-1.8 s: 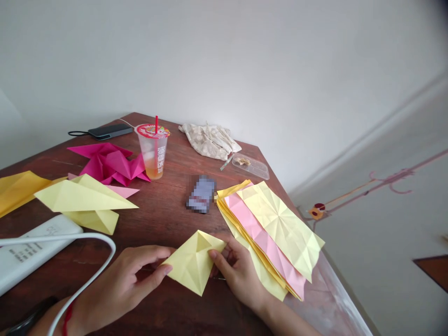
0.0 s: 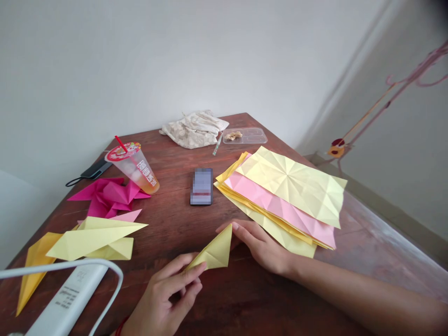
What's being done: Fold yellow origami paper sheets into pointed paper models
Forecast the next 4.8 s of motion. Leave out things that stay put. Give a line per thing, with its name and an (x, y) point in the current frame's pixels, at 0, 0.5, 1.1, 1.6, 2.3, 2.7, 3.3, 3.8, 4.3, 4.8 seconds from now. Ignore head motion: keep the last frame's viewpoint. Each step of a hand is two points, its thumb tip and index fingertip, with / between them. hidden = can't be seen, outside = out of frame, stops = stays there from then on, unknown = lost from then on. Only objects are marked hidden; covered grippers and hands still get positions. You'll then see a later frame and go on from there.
pale yellow folded origami paper: (216, 251) (218, 255) (214, 271) (208, 246) (213, 267) (215, 264) (217, 267) (217, 270) (217, 274) (215, 277)
left hand: (197, 284)/(210, 269) (201, 288)/(214, 273) (204, 278)/(204, 261) (210, 249)/(206, 255) (215, 296)/(208, 241) (219, 287)/(212, 241) (221, 292)/(216, 244) (221, 295)/(217, 246) (220, 298)/(218, 248) (218, 298)/(219, 252)
right hand: (229, 225)/(224, 244) (224, 239)/(224, 244) (215, 245)/(218, 254) (217, 258)/(216, 254) (226, 253)/(222, 241) (224, 251)/(226, 241) (224, 250)/(228, 250) (221, 249)/(224, 248) (221, 253)/(226, 251) (220, 257)/(227, 255)

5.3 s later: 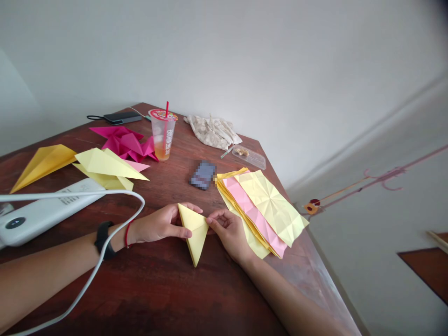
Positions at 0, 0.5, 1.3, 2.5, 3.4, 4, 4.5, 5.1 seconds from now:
pale yellow folded origami paper: (195, 231) (193, 223) (186, 230) (187, 235) (189, 234) (190, 233) (186, 235) (184, 236)
left hand: (192, 236)/(201, 212) (196, 216)/(194, 195) (198, 216)/(195, 215) (199, 223)/(196, 222) (197, 210)/(195, 216) (196, 205)/(192, 206) (199, 217)/(197, 212) (195, 203)/(194, 207)
right hand: (207, 220)/(210, 222) (207, 220)/(207, 218) (201, 228)/(196, 226) (202, 229)/(199, 228) (204, 229)/(201, 228) (206, 232)/(207, 229) (200, 234)/(204, 232) (199, 232)/(204, 232)

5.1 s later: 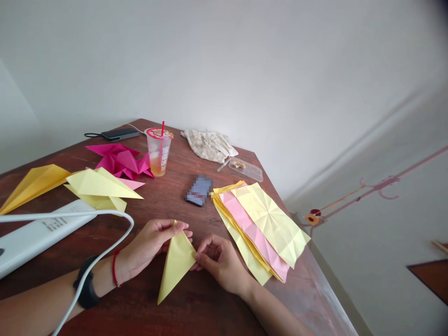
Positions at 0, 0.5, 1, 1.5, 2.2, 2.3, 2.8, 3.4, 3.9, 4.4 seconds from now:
pale yellow folded origami paper: (178, 263) (180, 258) (188, 245) (191, 238) (188, 239) (188, 239) (191, 237) (194, 236) (196, 234) (193, 237)
left hand: (189, 225)/(189, 228) (188, 223)/(191, 221) (192, 252)/(197, 238) (192, 260)/(195, 244) (195, 253)/(198, 253) (195, 253)/(196, 256) (193, 266)/(194, 251) (191, 271)/(193, 252) (194, 265)/(188, 265) (195, 252)/(189, 266)
right hand: (193, 258)/(200, 255) (195, 253)/(202, 254) (201, 245)/(207, 246) (206, 241)/(211, 243) (203, 243)/(207, 245) (203, 244)/(208, 246) (207, 239)/(212, 243) (209, 237)/(214, 242) (212, 234)/(216, 238) (209, 238)/(213, 239)

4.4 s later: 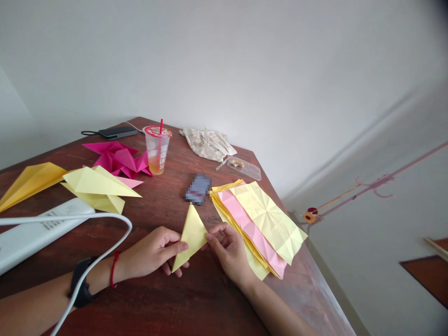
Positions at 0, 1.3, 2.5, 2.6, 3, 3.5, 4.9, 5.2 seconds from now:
pale yellow folded origami paper: (192, 235) (189, 238) (188, 259) (188, 258) (189, 250) (189, 249) (187, 251) (186, 238)
left hand: (194, 249)/(188, 263) (192, 240)/(191, 254) (192, 239)/(187, 259) (192, 239)/(187, 256) (187, 236)/(189, 244) (191, 253)/(196, 247) (191, 256)/(196, 262) (188, 246)/(196, 233)
right hand: (207, 235)/(211, 237) (205, 235)/(202, 245) (201, 245)/(202, 267) (201, 244)/(202, 266) (204, 239)/(205, 261) (203, 239)/(204, 257) (204, 242)/(203, 237) (186, 278)/(205, 223)

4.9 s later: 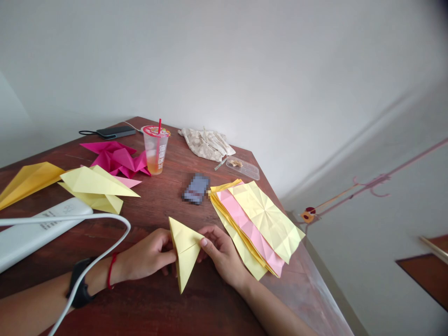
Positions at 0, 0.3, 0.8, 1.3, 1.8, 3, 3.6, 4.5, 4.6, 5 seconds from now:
pale yellow folded origami paper: (186, 250) (185, 237) (188, 244) (193, 246) (196, 239) (197, 244) (193, 229) (189, 237) stops
left hand: (189, 255)/(194, 261) (186, 245)/(194, 232) (182, 255)/(197, 241) (186, 254)/(197, 221) (185, 252)/(195, 225) (182, 249)/(201, 235) (186, 240)/(196, 230) (190, 248)/(185, 258) (190, 248)/(185, 255) (190, 243)/(187, 249)
right hand: (202, 241)/(202, 237) (184, 277)/(203, 222) (188, 271)/(197, 224) (203, 252)/(198, 224) (207, 235)/(202, 226) (188, 262)/(193, 245) (196, 253)/(190, 232) (189, 255)/(182, 257) (188, 254)/(182, 256) (183, 260)/(186, 263)

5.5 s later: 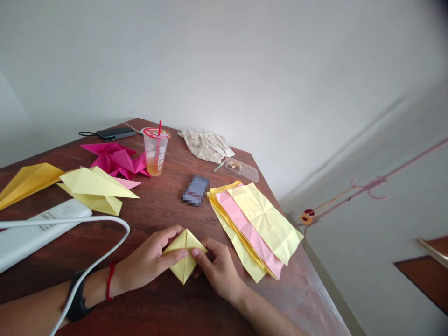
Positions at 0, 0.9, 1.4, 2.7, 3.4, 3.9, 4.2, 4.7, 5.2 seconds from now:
pale yellow folded origami paper: (185, 255) (179, 282) (177, 285) (173, 293) (170, 291) (173, 287) (175, 279) (182, 237) (176, 224)
left hand: (191, 252)/(187, 250) (193, 256)/(178, 274) (192, 261)/(176, 276) (191, 268)/(177, 283) (192, 259)/(177, 286) (193, 256)/(181, 279) (191, 249)/(184, 274) (172, 209)/(179, 213) (157, 193)/(159, 198)
right hand: (192, 250)/(193, 260) (190, 258)/(191, 265) (189, 259)/(191, 258) (187, 260)/(192, 267) (188, 260)/(194, 266) (191, 255)/(195, 262) (196, 250)/(199, 258) (217, 231)/(215, 237) (210, 232)/(210, 238)

